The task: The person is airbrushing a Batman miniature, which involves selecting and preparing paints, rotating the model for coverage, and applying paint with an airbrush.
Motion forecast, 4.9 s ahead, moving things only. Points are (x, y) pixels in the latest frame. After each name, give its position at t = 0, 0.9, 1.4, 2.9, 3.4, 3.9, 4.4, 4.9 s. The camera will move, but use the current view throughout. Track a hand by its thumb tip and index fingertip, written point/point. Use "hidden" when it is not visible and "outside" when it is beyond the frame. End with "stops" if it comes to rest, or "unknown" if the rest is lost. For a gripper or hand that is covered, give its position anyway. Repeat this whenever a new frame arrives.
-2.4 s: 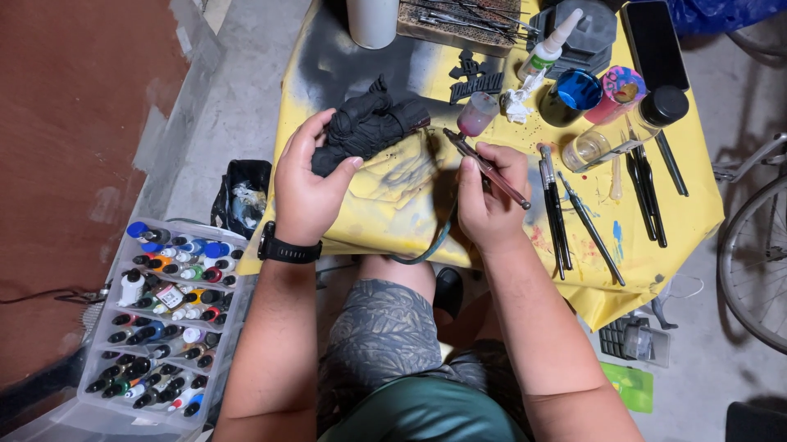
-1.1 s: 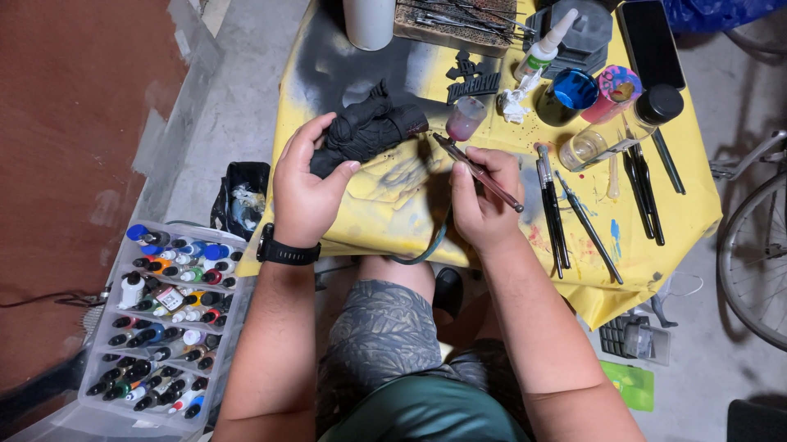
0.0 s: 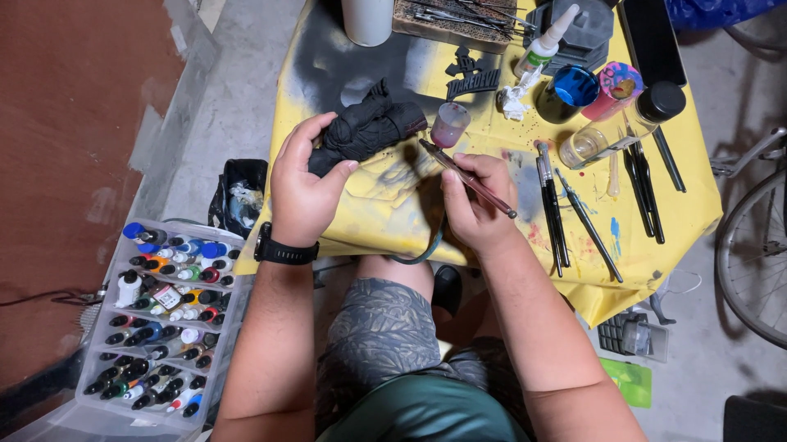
red airbrush with paint cup: (466, 176) (478, 168) (469, 178) (470, 173) (481, 166) (469, 175) stops
left hand: (352, 163)/(331, 114) (350, 161)/(332, 116) (350, 163)/(337, 115) (351, 164)/(343, 125) stops
right hand: (452, 171)/(461, 159) (469, 159)/(478, 149) (455, 167)/(462, 153) (460, 165)/(467, 153) (471, 159)/(480, 148) (457, 168)/(466, 156) (464, 162)/(473, 151) (461, 163)/(470, 152)

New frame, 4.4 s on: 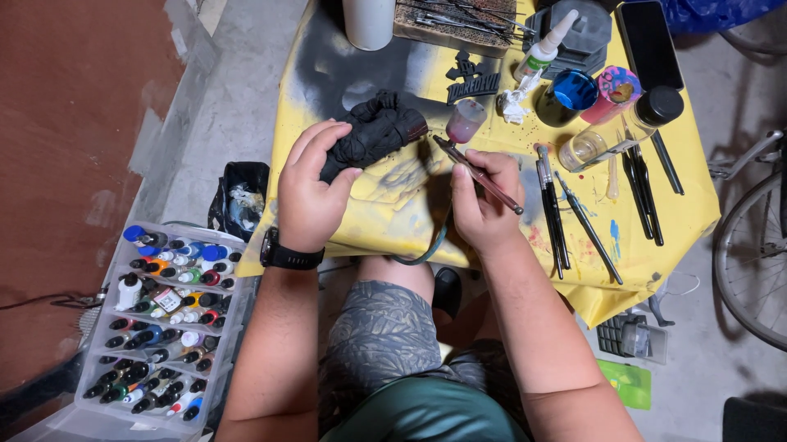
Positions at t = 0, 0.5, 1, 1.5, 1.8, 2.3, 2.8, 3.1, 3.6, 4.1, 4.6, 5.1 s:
red airbrush with paint cup: (476, 173) (473, 174) (470, 176) (480, 167) (495, 162) (500, 161) (496, 163) (484, 168) (477, 169) (472, 175) (469, 176) (476, 167)
left hand: (354, 167)/(348, 129) (355, 168)/(349, 129) (357, 168)/(350, 131) (357, 168)/(350, 130) (358, 168)/(343, 121) (371, 164)/(352, 119) (365, 163)/(347, 127) (364, 160)/(352, 134) (364, 159)/(356, 136) stops
right hand: (465, 164)/(474, 154) (463, 166)/(472, 154) (457, 168)/(466, 158) (470, 159)/(479, 148) (487, 151)/(496, 131) (491, 149)/(500, 129) (483, 151)/(493, 132) (470, 156)/(478, 140) (463, 161)/(473, 149) (457, 168)/(467, 153) (454, 168)/(462, 153) (462, 161)/(474, 148)

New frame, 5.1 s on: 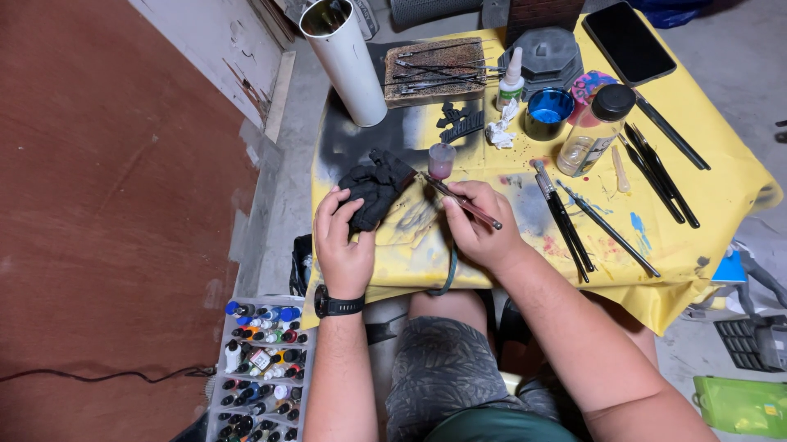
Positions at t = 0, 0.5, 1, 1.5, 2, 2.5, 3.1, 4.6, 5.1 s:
black miniature figure torso: (375, 189) (375, 189) (375, 189) (375, 189) (375, 189) (375, 189) (377, 189) (309, 194) (308, 202)
left hand: (369, 215)/(361, 202) (364, 217)/(361, 201) (361, 222)/(363, 202) (360, 221)/(363, 201) (361, 221)/(364, 202) (362, 221)/(364, 202) (362, 220)/(363, 201) (301, 218)/(289, 200) (307, 222)/(281, 196)
right hand: (448, 197)/(454, 185) (441, 204)/(445, 192) (444, 202)/(447, 190) (444, 203)/(449, 191) (438, 208)/(442, 195) (449, 199)/(455, 187) (442, 204)/(446, 192) (459, 186)/(462, 166) (460, 185)/(462, 167)

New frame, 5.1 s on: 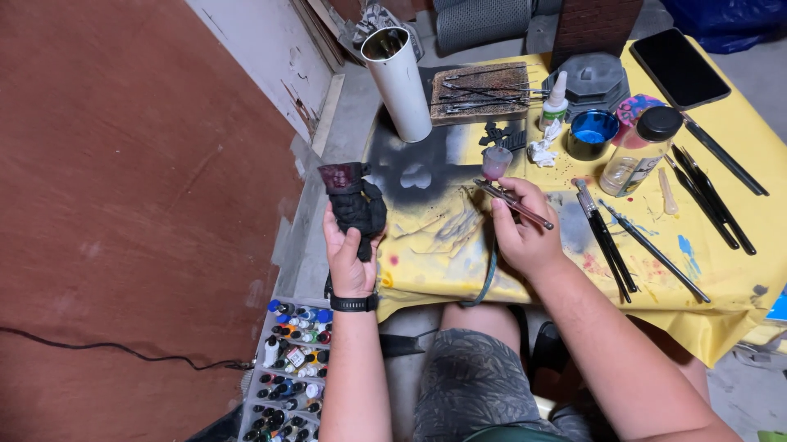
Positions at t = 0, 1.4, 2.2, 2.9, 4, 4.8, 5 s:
black miniature figure torso: (354, 207) (422, 201) stops
red airbrush with paint cup: (512, 203) (502, 212) (495, 217) (501, 212) (499, 213) (490, 218) (501, 212)
left hand: (352, 226)/(330, 201) (411, 212)/(404, 193) (412, 213)/(404, 192) (410, 212)/(405, 192) (409, 212)/(404, 192) (409, 214)/(403, 191) (409, 215)/(398, 187)
right hand: (500, 197)/(503, 180) (496, 207)/(501, 196) (484, 214)/(491, 204) (494, 207)/(500, 198) (493, 208)/(498, 199) (481, 215)/(487, 203) (492, 203)/(497, 186)

